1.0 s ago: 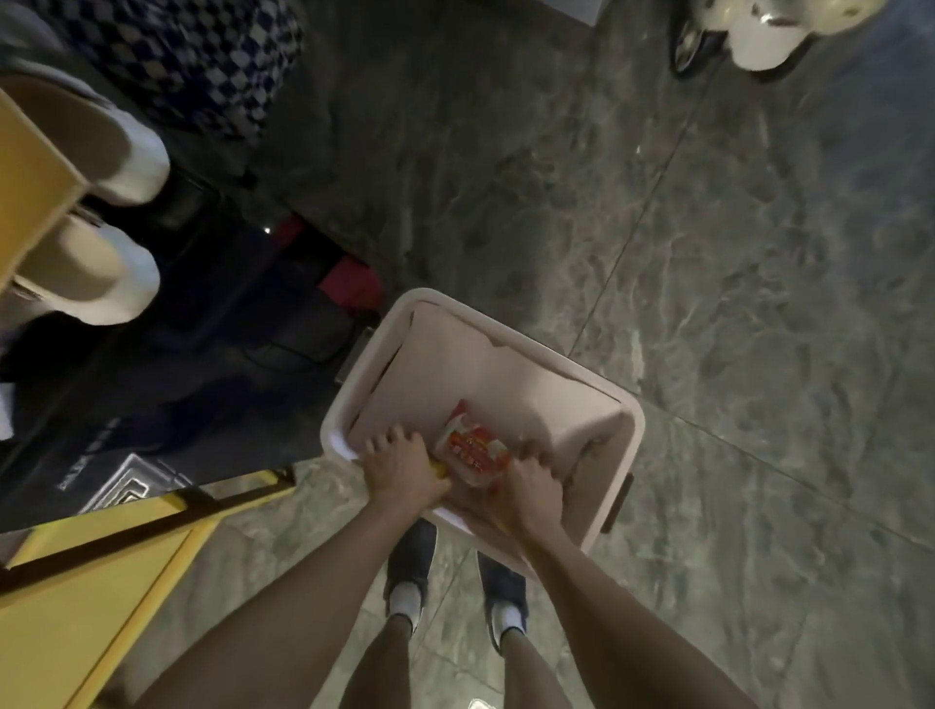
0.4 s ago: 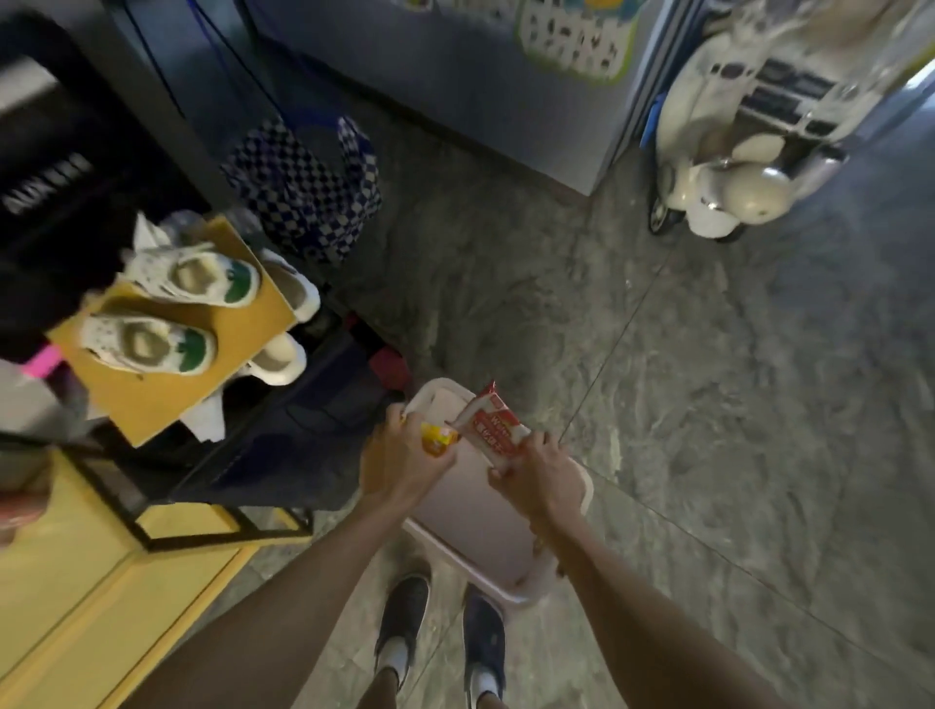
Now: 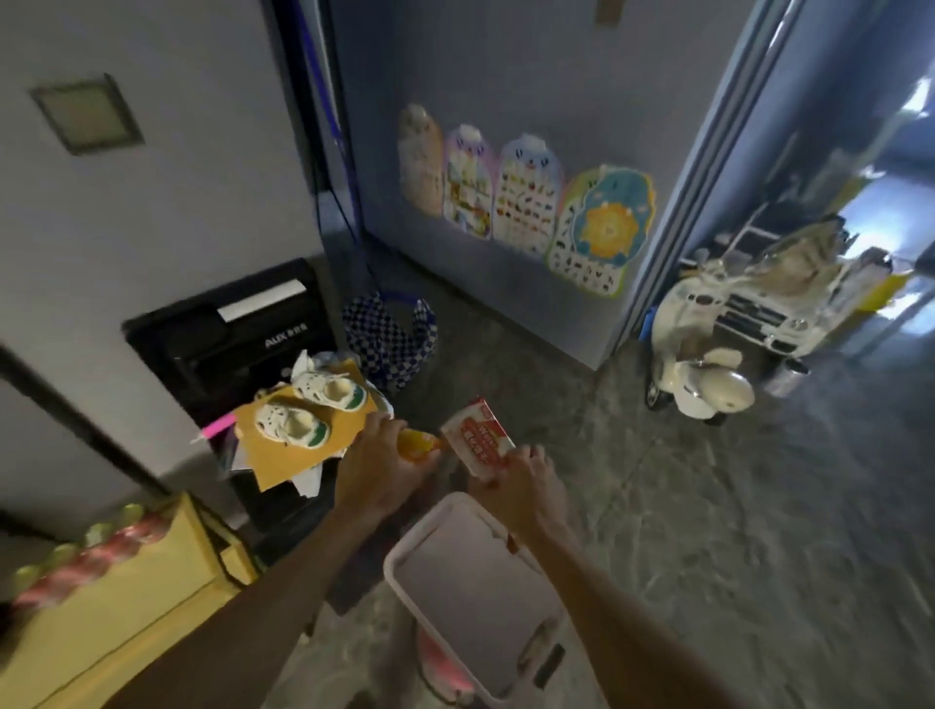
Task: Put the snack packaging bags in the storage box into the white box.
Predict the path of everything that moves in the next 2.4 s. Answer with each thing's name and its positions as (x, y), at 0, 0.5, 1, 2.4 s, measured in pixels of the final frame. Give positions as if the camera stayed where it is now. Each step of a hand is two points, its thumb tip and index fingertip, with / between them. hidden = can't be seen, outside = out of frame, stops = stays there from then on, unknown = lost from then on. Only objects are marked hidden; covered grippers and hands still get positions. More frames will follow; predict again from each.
red and white snack bag: (479, 440) (194, 448) outside outside
small yellow snack packet: (416, 444) (19, 546) outside outside
left hand: (443, 450)/(407, 425) (62, 531)/(19, 511) outside outside
right hand: (473, 477)/(510, 460) (181, 501)/(246, 436) outside outside

